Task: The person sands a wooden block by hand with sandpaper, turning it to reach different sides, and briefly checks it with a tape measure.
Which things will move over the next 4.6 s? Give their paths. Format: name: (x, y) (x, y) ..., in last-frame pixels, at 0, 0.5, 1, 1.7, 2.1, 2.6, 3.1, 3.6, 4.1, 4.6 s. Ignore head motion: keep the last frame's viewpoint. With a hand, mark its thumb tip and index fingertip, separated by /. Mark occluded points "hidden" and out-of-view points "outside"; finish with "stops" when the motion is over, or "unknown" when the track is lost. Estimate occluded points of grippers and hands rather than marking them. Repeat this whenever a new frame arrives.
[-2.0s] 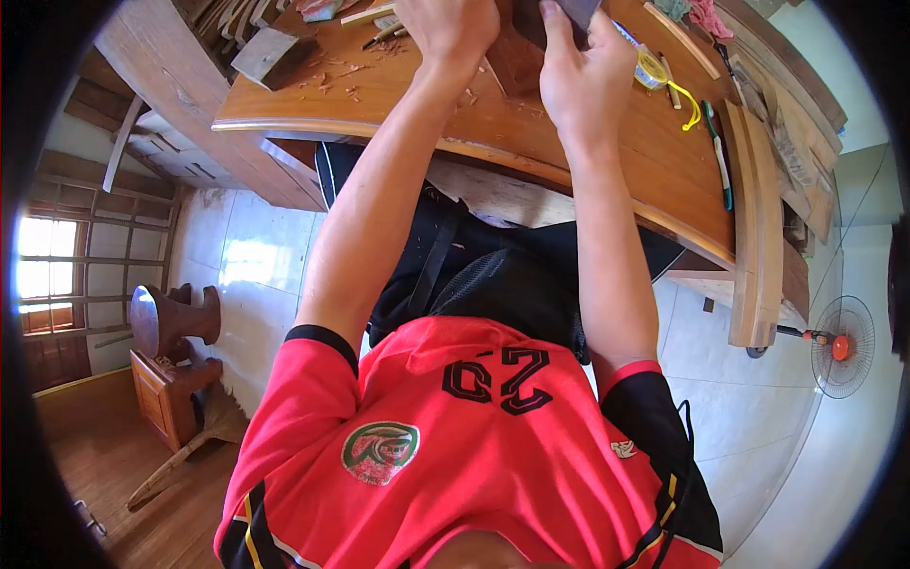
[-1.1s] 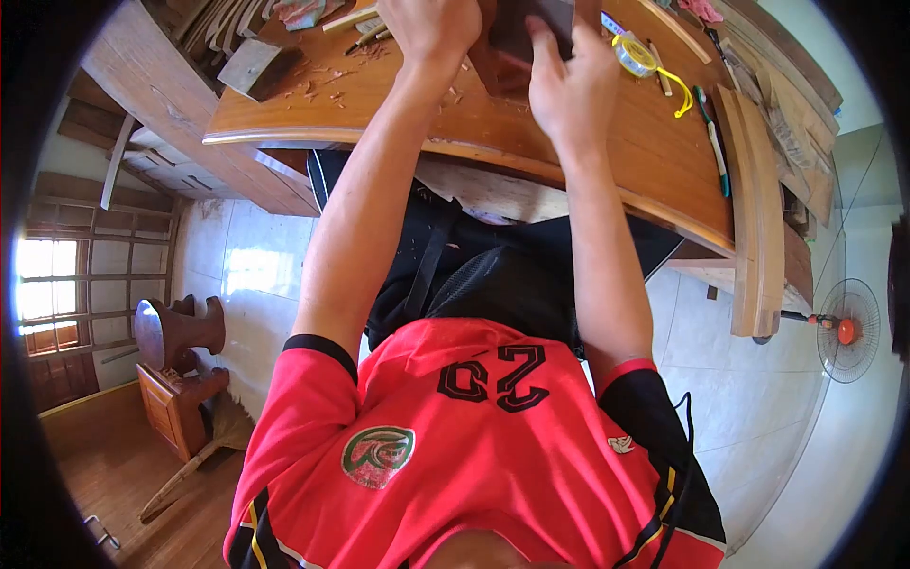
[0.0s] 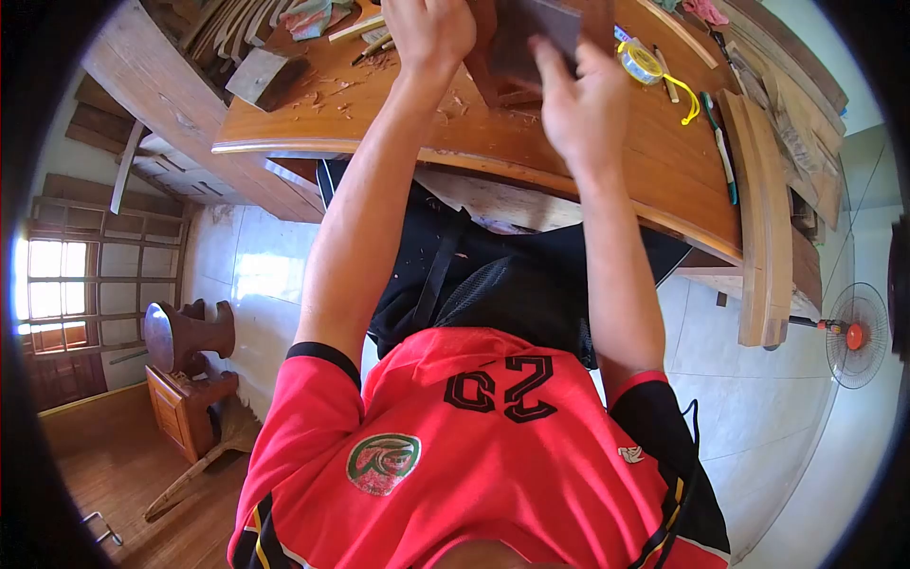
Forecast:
reddish-brown wooden block: (523, 26) (518, 29) (534, 22) (536, 15) (519, 17) (526, 16) (507, 24) (505, 26) (520, 7) (504, 31)
dark sandpaper sheet: (533, 43) (521, 38) (523, 42) (555, 22) (543, 26) (557, 16) (531, 28) (527, 29) (509, 38) (514, 33)
right hand: (530, 53)/(535, 54) (526, 36)/(525, 22) (527, 36)/(525, 26) (555, 19)/(553, 18) (542, 28)/(547, 21) (553, 21)/(555, 27) (528, 34)/(532, 35) (517, 32)/(521, 36) (521, 40)/(511, 32) (519, 33)/(514, 26)

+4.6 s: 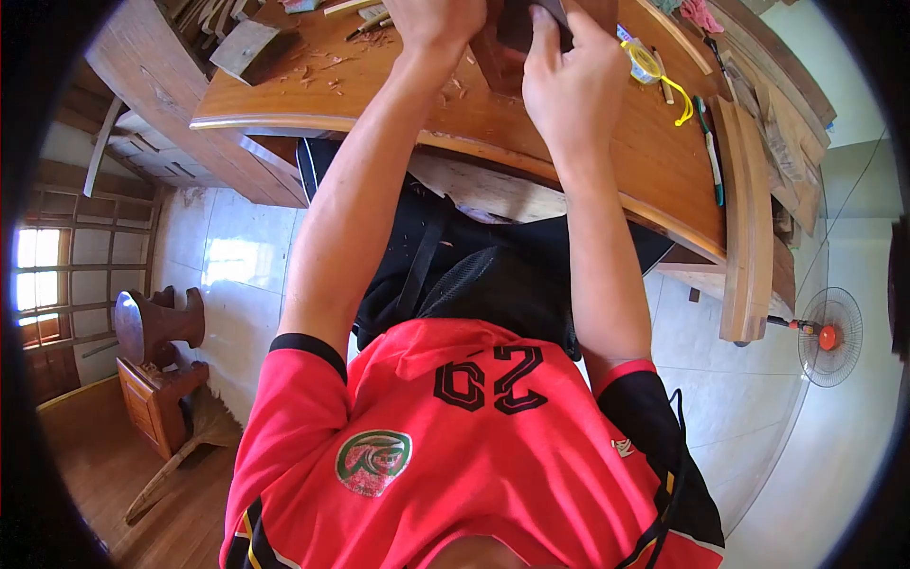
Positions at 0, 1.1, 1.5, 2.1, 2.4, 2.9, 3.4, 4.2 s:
reddish-brown wooden block: (520, 17) outside outside (520, 2) (515, 5) (525, 11) (494, 3) (394, 65)
dark sandpaper sheet: (532, 20) (522, 14) (512, 97) (477, 118) (476, 120) (551, 21) (636, 82) (602, 90)
left hand: outside outside outside outside outside outside outside (355, 148)/(311, 100)
right hand: (538, 21)/(532, 13) (525, 22)/(526, 36) (522, 111)/(519, 13) (487, 129)/(490, 31) (482, 131)/(480, 38) (566, 64)/(561, 26) (622, 82)/(626, 65) (597, 99)/(597, 92)

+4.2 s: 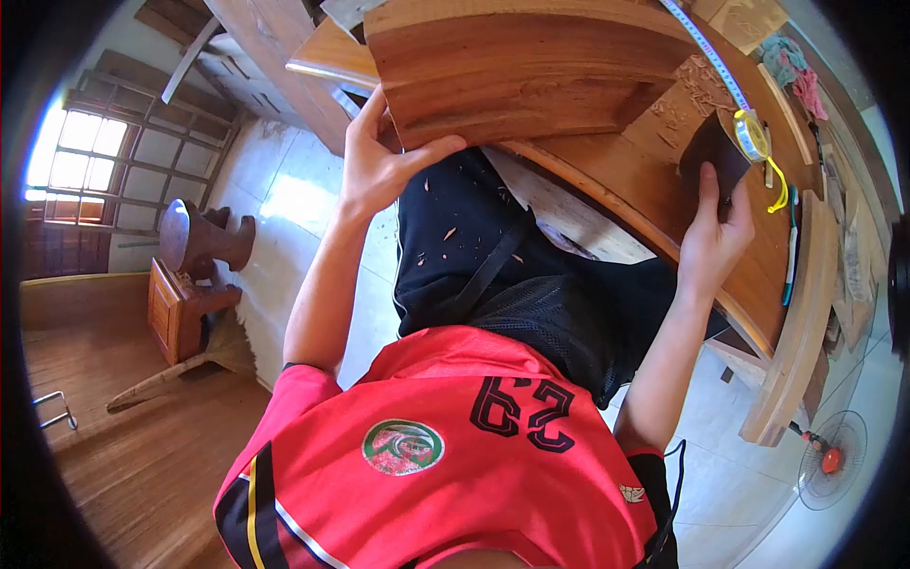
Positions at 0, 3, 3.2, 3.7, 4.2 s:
reddish-brown wooden block: (519, 68) hidden (480, 99) (473, 99) (484, 98)
dark sandpaper sheet: (714, 159) hidden (570, 100) (542, 96) (558, 95)

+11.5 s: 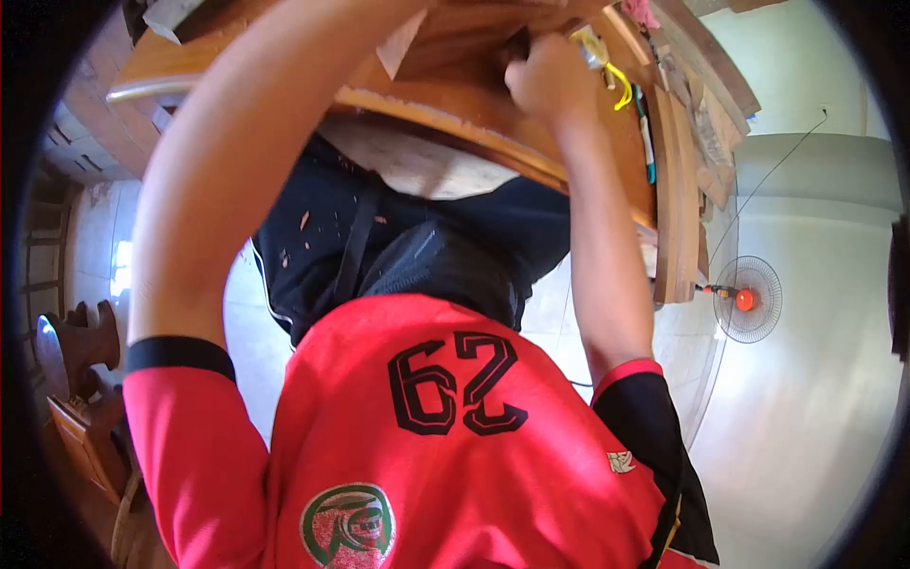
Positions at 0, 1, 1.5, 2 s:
reddish-brown wooden block: (476, 26) (512, 21) (497, 21) (497, 18)
dark sandpaper sheet: (518, 48) (527, 56) (544, 56) (548, 45)
right hand: (513, 60)/(524, 62) (523, 68)/(523, 68) (539, 77)/(531, 56) (544, 70)/(541, 49)

